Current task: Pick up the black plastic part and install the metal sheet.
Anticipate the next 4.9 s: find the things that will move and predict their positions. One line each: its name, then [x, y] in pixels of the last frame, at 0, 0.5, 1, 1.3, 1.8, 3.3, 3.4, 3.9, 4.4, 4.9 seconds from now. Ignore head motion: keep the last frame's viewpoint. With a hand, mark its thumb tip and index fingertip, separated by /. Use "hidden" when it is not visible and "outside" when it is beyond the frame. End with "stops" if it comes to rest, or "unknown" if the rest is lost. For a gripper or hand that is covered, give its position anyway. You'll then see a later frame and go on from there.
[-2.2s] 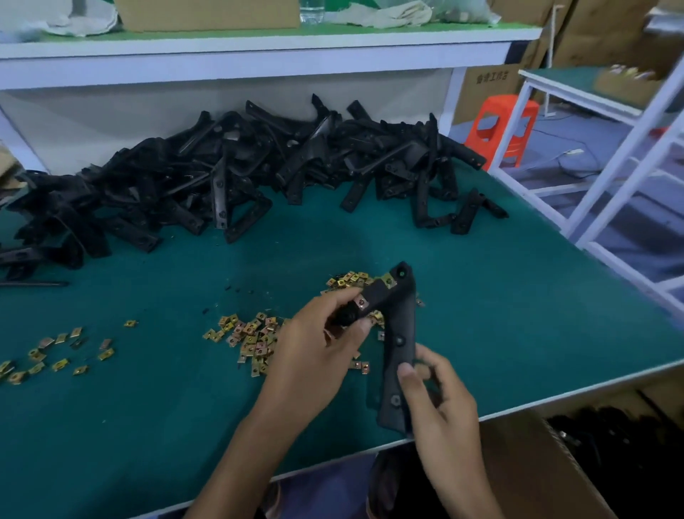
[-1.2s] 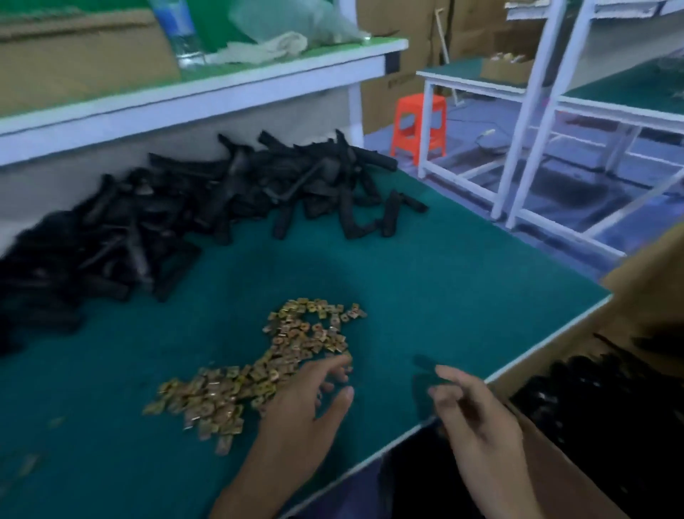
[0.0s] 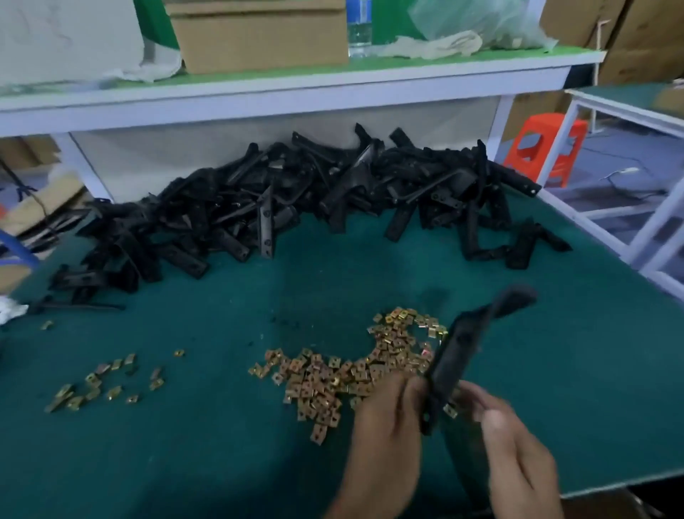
black plastic bracket: hidden [469, 346] [422, 356] [400, 372] [394, 372] [409, 364] [408, 362] [375, 388] [366, 393] [366, 396]
small brass metal clip: hidden hidden hidden hidden hidden hidden hidden [338, 348] [341, 351] [347, 368]

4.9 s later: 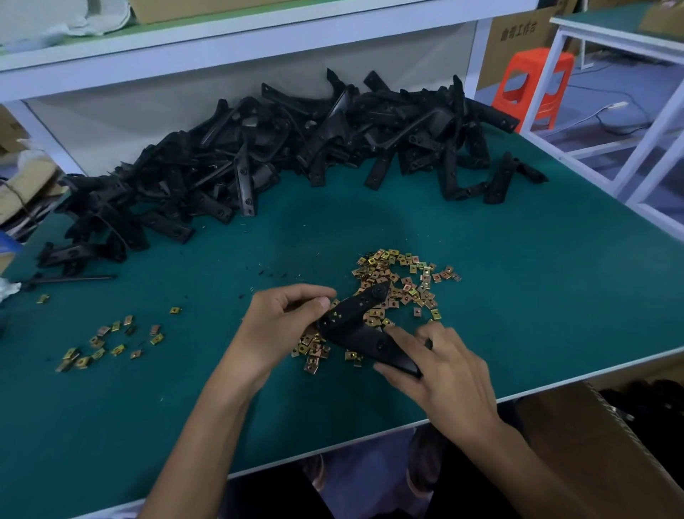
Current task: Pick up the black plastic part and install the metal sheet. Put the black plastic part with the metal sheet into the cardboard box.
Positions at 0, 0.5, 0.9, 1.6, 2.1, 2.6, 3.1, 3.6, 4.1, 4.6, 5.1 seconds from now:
black plastic bracket: [355, 333] [352, 337] [366, 334] [384, 307] [380, 309] [366, 323] [353, 338] [352, 338] [355, 343] [362, 344] [388, 325]
small brass metal clip: [330, 302] [331, 308] [341, 308] [373, 275] [370, 278] [350, 296] [333, 321] [330, 321] [340, 314] [350, 306] [361, 298]
small brass metal clip: hidden hidden hidden [358, 359] [335, 333] [311, 304] [342, 287] [353, 289] [363, 292] [356, 308] [391, 285]
left hand: [324, 300]/[337, 294] [324, 309]/[334, 305] [347, 319]/[351, 299] [370, 365]/[353, 360] [333, 329]/[332, 336] [307, 308]/[313, 296] [337, 286]/[347, 280] [349, 280]/[345, 287] [359, 290]/[353, 293] [368, 314]/[361, 298] [370, 312]/[365, 288]
right hand: [382, 364]/[393, 331] [382, 367]/[391, 336] [382, 358]/[394, 336] [397, 340]/[414, 317] [397, 343]/[411, 320] [387, 356]/[399, 325] [382, 366]/[393, 333] [382, 367]/[392, 335] [381, 369]/[388, 338] [378, 370]/[389, 342] [394, 356]/[409, 326]

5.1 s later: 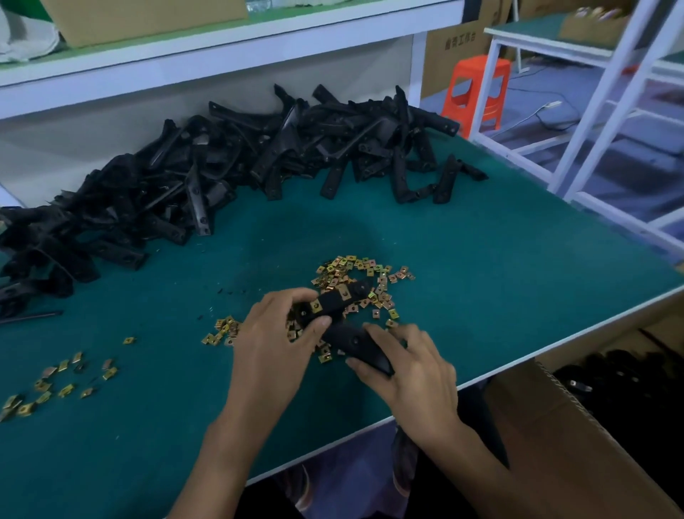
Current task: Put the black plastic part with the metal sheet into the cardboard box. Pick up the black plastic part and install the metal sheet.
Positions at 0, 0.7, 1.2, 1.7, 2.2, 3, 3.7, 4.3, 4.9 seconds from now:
black plastic bracket: [344, 330] outside hidden hidden hidden hidden hidden hidden hidden
black plastic bracket: [197, 201] [197, 201] [197, 201] [190, 189] [262, 200] [369, 286] [325, 313] [306, 366] [304, 369]
small brass metal clip: hidden hidden hidden hidden hidden hidden [247, 305] [278, 346] [280, 357]
left hand: [324, 320]/[317, 297] [454, 380]/[463, 336] [291, 324]/[295, 308] [215, 214]/[196, 226] [291, 249]/[279, 252] [312, 275]/[317, 273] [238, 307]/[250, 300] [274, 349]/[281, 335] [275, 358]/[281, 344]
right hand: [352, 359]/[367, 328] outside [395, 343]/[397, 321] [440, 357]/[436, 342] [361, 333]/[362, 334] [390, 333]/[384, 316] [354, 351]/[345, 311] [325, 389]/[334, 350] [327, 389]/[337, 352]

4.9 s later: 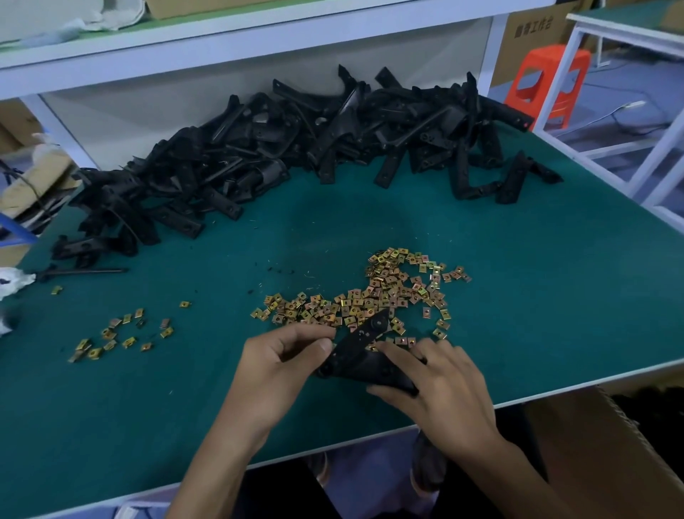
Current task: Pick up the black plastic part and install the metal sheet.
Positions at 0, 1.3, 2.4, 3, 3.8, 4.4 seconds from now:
black plastic bracket: [361, 358] [359, 354] [357, 351] [360, 353] [362, 356] [379, 354]
small brass metal clip: hidden hidden [309, 297] [328, 302] [363, 311] [363, 320]
left hand: [326, 342]/[335, 329] [354, 352]/[341, 326] [309, 292]/[302, 295] [302, 272]/[307, 272] [358, 312]/[366, 307] [376, 342]/[372, 312]

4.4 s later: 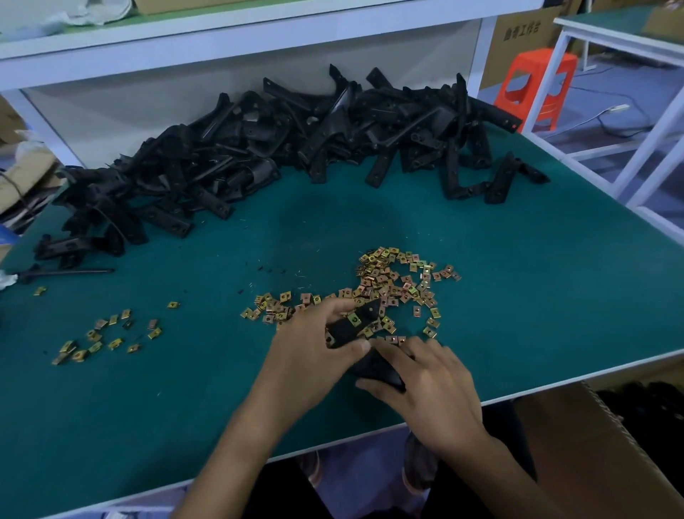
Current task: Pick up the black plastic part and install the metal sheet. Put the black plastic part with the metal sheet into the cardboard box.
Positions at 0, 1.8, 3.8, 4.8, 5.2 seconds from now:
black plastic bracket: [212, 200] hidden [409, 310] [394, 302] [391, 305]
left hand: [367, 341]/[362, 311] [446, 355]/[458, 340] [409, 376]/[386, 396] [309, 279]/[325, 273] [336, 305]/[349, 298]
right hand: [363, 376]/[376, 342] outside [398, 334]/[386, 347] [383, 345]/[401, 297] [386, 349]/[410, 292]

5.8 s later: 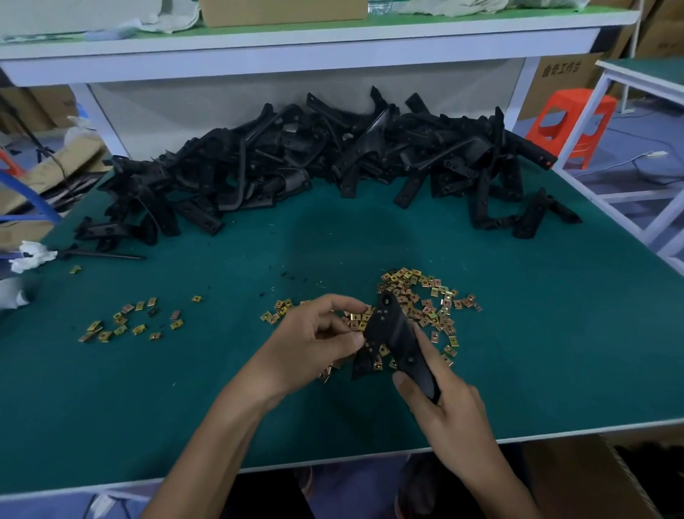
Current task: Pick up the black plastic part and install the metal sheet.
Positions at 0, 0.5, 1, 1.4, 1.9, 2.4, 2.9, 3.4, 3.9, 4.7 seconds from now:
black plastic bracket: [398, 340] [399, 336] [430, 328] [421, 328] [405, 334] [400, 338] [399, 335] [397, 334] [414, 330] [413, 330]
small brass metal clip: hidden hidden hidden [387, 330] [371, 342] [366, 346] [363, 343] [361, 344] [375, 333] [374, 335]
left hand: [362, 335]/[368, 311] [375, 337]/[381, 301] [366, 311]/[361, 302] [362, 298]/[361, 299] [374, 301]/[390, 290] [374, 310]/[380, 285] [376, 310]/[385, 293] [373, 308]/[381, 287] [198, 315]/[207, 312] [351, 293]/[352, 295]
right hand: [399, 380]/[411, 323] [398, 377]/[411, 325] [418, 370]/[427, 337] [410, 369]/[419, 341] [407, 377]/[414, 343] [402, 378]/[408, 334] [403, 377]/[407, 340] [403, 375]/[405, 340] [409, 367]/[414, 341] [412, 371]/[417, 340]

